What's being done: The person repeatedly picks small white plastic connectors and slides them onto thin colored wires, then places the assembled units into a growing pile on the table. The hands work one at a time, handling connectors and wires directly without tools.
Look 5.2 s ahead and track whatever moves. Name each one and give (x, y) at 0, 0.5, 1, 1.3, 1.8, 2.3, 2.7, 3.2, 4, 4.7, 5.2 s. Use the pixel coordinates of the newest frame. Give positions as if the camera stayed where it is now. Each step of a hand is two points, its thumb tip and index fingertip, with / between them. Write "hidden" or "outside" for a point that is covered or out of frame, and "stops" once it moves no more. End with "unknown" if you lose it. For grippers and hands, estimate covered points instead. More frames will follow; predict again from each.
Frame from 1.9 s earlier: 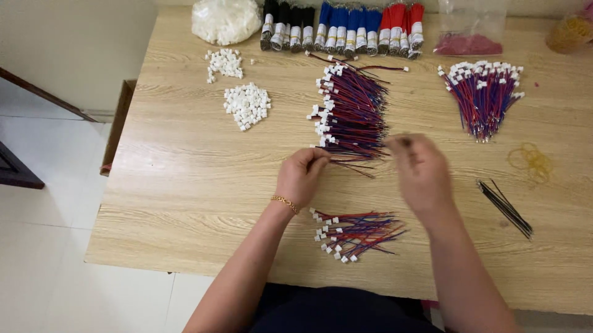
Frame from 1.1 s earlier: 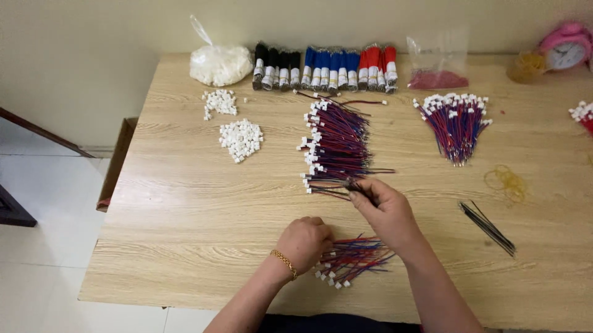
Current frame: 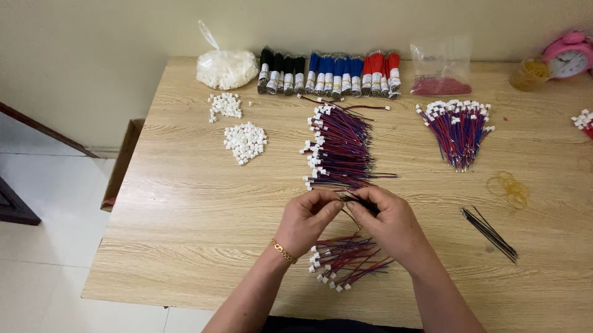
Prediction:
bunch of black wires: (362, 203) (365, 199) (360, 205) (364, 205) (361, 204) (362, 204) (358, 206) (358, 206) (350, 235) (365, 229) (341, 237)
white connector with colored wires: hidden hidden hidden hidden hidden hidden hidden hidden hidden (332, 242) (316, 234)
left hand: (340, 204)/(341, 198) (340, 203)/(342, 199) (330, 199)/(339, 196) (330, 200)/(339, 197) (333, 198)/(340, 197) (330, 199)/(339, 196) (336, 202)/(341, 199) (335, 202)/(341, 199) (337, 203)/(340, 200) (314, 213)/(319, 199) (302, 228)/(305, 225)
right hand: (350, 206)/(349, 199) (354, 201)/(351, 199) (347, 205)/(350, 201) (350, 205)/(354, 202) (350, 202)/(356, 201) (347, 203)/(353, 202) (347, 206)/(352, 202) (346, 206)/(347, 202) (356, 237)/(348, 234) (359, 230)/(354, 226) (340, 241)/(336, 236)

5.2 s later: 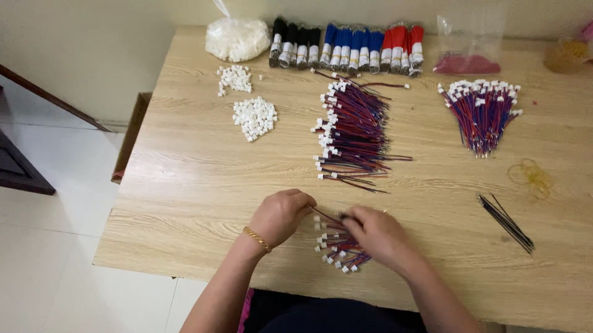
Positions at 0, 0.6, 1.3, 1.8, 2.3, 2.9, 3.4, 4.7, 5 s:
bunch of black wires: (349, 218) (398, 187) (379, 175) (380, 177) (377, 178) (378, 174) (438, 170) (376, 194) (379, 192)
white connector with colored wires: (324, 214) (363, 184) (358, 180) (356, 180) (355, 176) (356, 173) (347, 180) hidden hidden
left hand: (310, 207)/(313, 204) (344, 183)/(348, 180) (349, 176)/(354, 175) (342, 172)/(350, 167) (343, 176)/(351, 168) (352, 175)/(353, 168) (323, 221)/(330, 207) (339, 194)/(344, 188) (348, 189)/(350, 184)
right hand: (349, 222)/(345, 217) (387, 189)/(381, 185) (362, 179)/(359, 174) (361, 179)/(364, 176) (360, 180)/(363, 181) (367, 171)/(366, 169) (429, 175)/(423, 174) (362, 195)/(362, 191) (363, 191)/(361, 187)

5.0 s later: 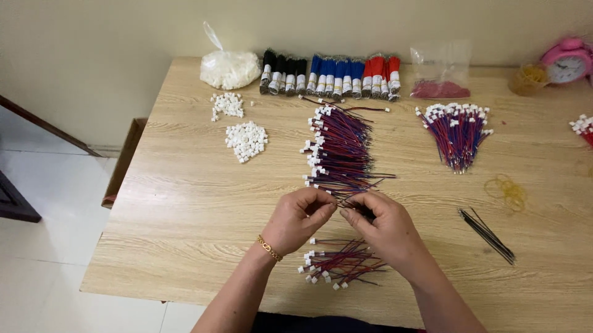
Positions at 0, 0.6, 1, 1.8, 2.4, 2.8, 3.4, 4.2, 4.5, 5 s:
bunch of black wires: (361, 209) (356, 197) (357, 198) (355, 197) (392, 194) (358, 220) (342, 220) (346, 217) stops
white connector with colored wires: (340, 205) (337, 196) (336, 196) (339, 192) (333, 201) (333, 201) hidden hidden hidden hidden
white connector with colored wires: (335, 240) (335, 240) (335, 240) (335, 240) (335, 240) (328, 237) (314, 219) (322, 220) (324, 218) (329, 221)
left hand: (333, 207)/(334, 202) (324, 195)/(333, 189) (324, 193)/(330, 188) (332, 191)/(335, 187) (316, 245)/(316, 231) (312, 238)/(313, 232) (316, 217)/(317, 218) (314, 212)/(321, 204) (316, 212)/(323, 204) (319, 213)/(325, 206)
right hand: (346, 209)/(345, 205) (346, 198)/(348, 193) (345, 198)/(347, 198) (343, 193)/(343, 195) (385, 192)/(381, 184) (347, 219)/(345, 217) (330, 221)/(333, 225) (329, 217)/(335, 215) (333, 218)/(336, 215) (333, 216)/(341, 217)

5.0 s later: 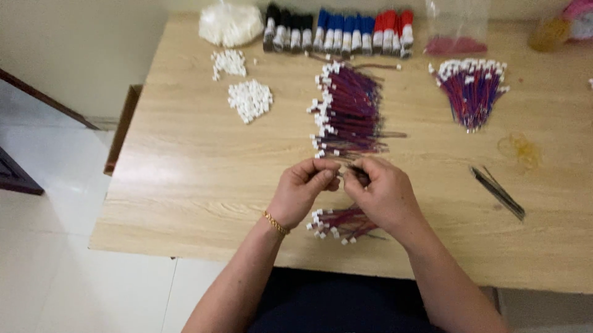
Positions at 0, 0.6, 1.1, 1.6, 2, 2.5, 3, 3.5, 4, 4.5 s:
bunch of black wires: (359, 173) (359, 169) (368, 155) (387, 163) (370, 170) (362, 176) (362, 171) (361, 170) (360, 172) (410, 152)
white connector with colored wires: (342, 175) (343, 169) (350, 163) (349, 161) hidden hidden hidden hidden hidden hidden
white connector with colored wires: hidden hidden hidden (343, 209) (346, 194) (341, 184) (338, 170) (342, 170) (345, 171) (358, 158)
left hand: (329, 173)/(334, 165) (332, 169)/(337, 162) (334, 167)/(339, 160) (323, 216)/(320, 210) (332, 191)/(334, 184) (331, 173)/(332, 168) (322, 164)/(330, 157) (327, 166)/(333, 160) (334, 168)/(340, 162) (336, 149)/(340, 144)
right hand: (344, 172)/(352, 174) (345, 172)/(349, 172) (363, 155)/(359, 156) (378, 163)/(376, 159) (355, 174)/(354, 168) (350, 177)/(346, 174) (344, 173)/(345, 172) (347, 173)/(351, 174) (348, 173)/(352, 173) (403, 143)/(400, 144)

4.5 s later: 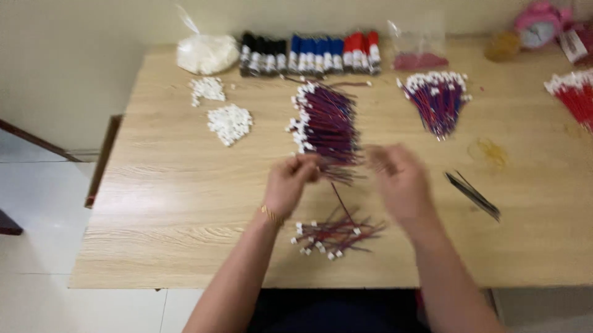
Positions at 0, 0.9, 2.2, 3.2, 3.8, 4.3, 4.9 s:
bunch of black wires: (382, 163) (376, 183) (342, 175) (336, 174) (373, 155) (353, 184) (349, 188)
white connector with colored wires: hidden (354, 214) (318, 174) (320, 169) (334, 174) (320, 175) hidden
white connector with colored wires: hidden hidden hidden hidden hidden (328, 223) (330, 192)
left hand: (314, 165)/(318, 160) (353, 220)/(350, 214) (308, 173)/(313, 169) (310, 174)/(314, 164) (312, 188)/(313, 170) (315, 224)/(313, 222) (321, 185)/(320, 177)
right hand: (374, 156)/(372, 156) (370, 186)/(368, 180) (328, 179)/(328, 176) (325, 175)/(327, 178) (368, 155)/(361, 153) (343, 184)/(340, 182) (337, 185)/(333, 183)

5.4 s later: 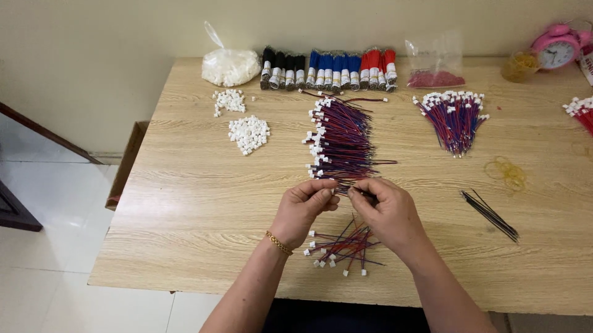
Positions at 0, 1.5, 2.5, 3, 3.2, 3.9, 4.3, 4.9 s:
bunch of black wires: (365, 194) (362, 195) (362, 195) (361, 194) (360, 194) (385, 190) (384, 199) (371, 205)
white connector with colored wires: (363, 254) (363, 254) (363, 254) (363, 254) (363, 254) (367, 253) (370, 233) (350, 208)
left hand: (329, 191)/(335, 184) (328, 192)/(335, 185) (331, 190)/(337, 184) (336, 193)/(340, 188) (335, 192)/(339, 186) (366, 285)/(367, 268) (363, 256)/(365, 247) (347, 203)/(346, 197)
right hand: (349, 193)/(351, 193) (351, 198)/(353, 196) (351, 195)/(354, 196) (350, 194)/(353, 194) (349, 192)/(350, 192) (377, 186)/(374, 188) (371, 194)/(368, 189) (356, 205)/(352, 199)

